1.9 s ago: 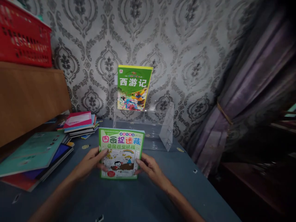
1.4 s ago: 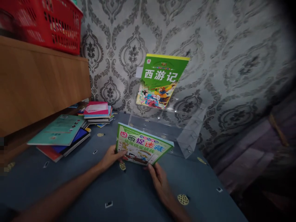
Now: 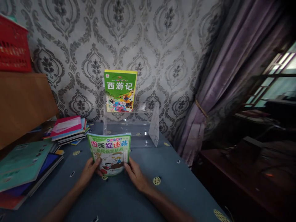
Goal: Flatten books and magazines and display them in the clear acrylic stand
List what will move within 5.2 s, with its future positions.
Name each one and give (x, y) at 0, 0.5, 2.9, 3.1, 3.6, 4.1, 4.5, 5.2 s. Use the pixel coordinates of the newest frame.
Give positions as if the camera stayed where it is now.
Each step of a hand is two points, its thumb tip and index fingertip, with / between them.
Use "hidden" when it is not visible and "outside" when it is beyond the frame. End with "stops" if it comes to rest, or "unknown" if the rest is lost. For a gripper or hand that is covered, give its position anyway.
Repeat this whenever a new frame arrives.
green and white picture puzzle book: (111, 154) (113, 135) (120, 100) (119, 101) (119, 107) stops
left hand: (103, 158)/(102, 160) (106, 139)/(104, 141) (113, 99)/(113, 100) (112, 99)/(112, 103) (111, 104)/(110, 102) (108, 101)/(108, 101) (105, 104)/(105, 103) (107, 106)/(105, 104)
right hand: (124, 162)/(118, 159) (125, 143)/(122, 144) (129, 108)/(129, 107) (128, 109)/(129, 108) (128, 112)/(130, 113) (130, 111)/(130, 112) (130, 112)/(130, 110) (131, 112)/(131, 109)

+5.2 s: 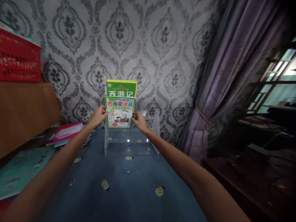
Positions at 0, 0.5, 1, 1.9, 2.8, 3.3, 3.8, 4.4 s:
white illustrated storybook with teal back cover: (25, 168) (25, 168) (25, 168) (30, 181) (91, 202) (112, 206) (122, 205) (122, 205)
left hand: (109, 113)/(107, 111) (108, 117)/(107, 116) (88, 141)/(88, 137) (49, 173)/(34, 168) (70, 189)/(67, 189) (91, 196)/(88, 192) (102, 195)/(99, 192) (128, 204)/(125, 184)
right hand: (132, 119)/(132, 116) (132, 121)/(132, 120) (135, 133)/(132, 128) (128, 165)/(123, 166) (126, 167)/(122, 169) (117, 181)/(113, 180) (107, 204)/(106, 181) (126, 193)/(124, 172)

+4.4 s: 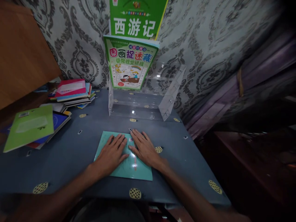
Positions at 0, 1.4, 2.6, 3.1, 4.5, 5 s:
white illustrated storybook with teal back cover: (123, 155) (113, 153) (114, 152) (114, 152) (114, 157) (114, 175)
left hand: (129, 154)/(128, 140) (106, 133)/(108, 129) (104, 131)/(107, 127) (104, 133)/(107, 128) (105, 139)/(107, 131) (104, 159)/(110, 145)
right hand: (128, 146)/(128, 131) (118, 148)/(115, 142) (124, 139)/(128, 127) (127, 137)/(128, 127) (121, 204)/(116, 176) (130, 208)/(120, 199)

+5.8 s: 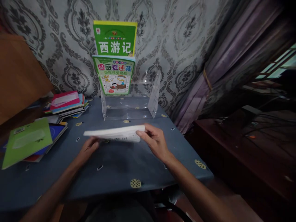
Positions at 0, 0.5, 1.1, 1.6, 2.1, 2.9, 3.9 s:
white illustrated storybook with teal back cover: (117, 134) (117, 124) (111, 147) (112, 152) stops
left hand: (99, 139)/(105, 136) (100, 124)/(109, 127) (108, 129)/(104, 131) (107, 137)/(109, 135) (105, 139)/(109, 135) (121, 153)/(125, 139) (101, 156)/(104, 143)
right hand: (136, 131)/(137, 137) (133, 121)/(128, 122) (127, 141)/(123, 149) (123, 150)/(126, 162) (103, 136)/(106, 128) (120, 130)/(117, 128) (125, 134)/(123, 134)

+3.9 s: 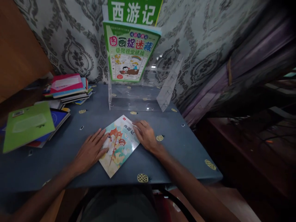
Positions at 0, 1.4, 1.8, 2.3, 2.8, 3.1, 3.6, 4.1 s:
white illustrated storybook with teal back cover: (118, 144) (117, 139) (120, 138) (119, 138) (119, 138) (119, 136) (113, 135) (119, 138)
left hand: (106, 147)/(109, 134) (117, 134)/(116, 126) (119, 131)/(119, 126) (116, 125)/(112, 126) (117, 125)/(114, 127) (117, 125)/(113, 127) (119, 123)/(114, 128) (122, 125)/(117, 129)
right hand: (134, 127)/(131, 126) (137, 123)/(135, 123) (138, 126)/(134, 123) (111, 157)/(107, 141) (145, 126)/(136, 126) (143, 127)/(132, 127) (116, 149)/(108, 137) (134, 134)/(129, 126)

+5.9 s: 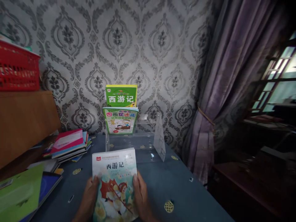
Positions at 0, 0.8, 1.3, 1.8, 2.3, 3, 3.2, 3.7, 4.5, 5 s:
white illustrated storybook with teal back cover: (116, 186) (113, 183) (114, 171) (114, 155) (115, 136) (123, 114) (124, 114) (121, 115) (120, 119) (121, 119)
right hand: (134, 174)/(127, 168) (130, 171)/(122, 171) (130, 166)/(125, 165) (128, 151)/(126, 150) (130, 139)/(127, 138) (138, 116)/(136, 115) (138, 115)/(136, 114) (134, 116)/(131, 114) (133, 122)/(132, 120) (133, 122)/(133, 119)

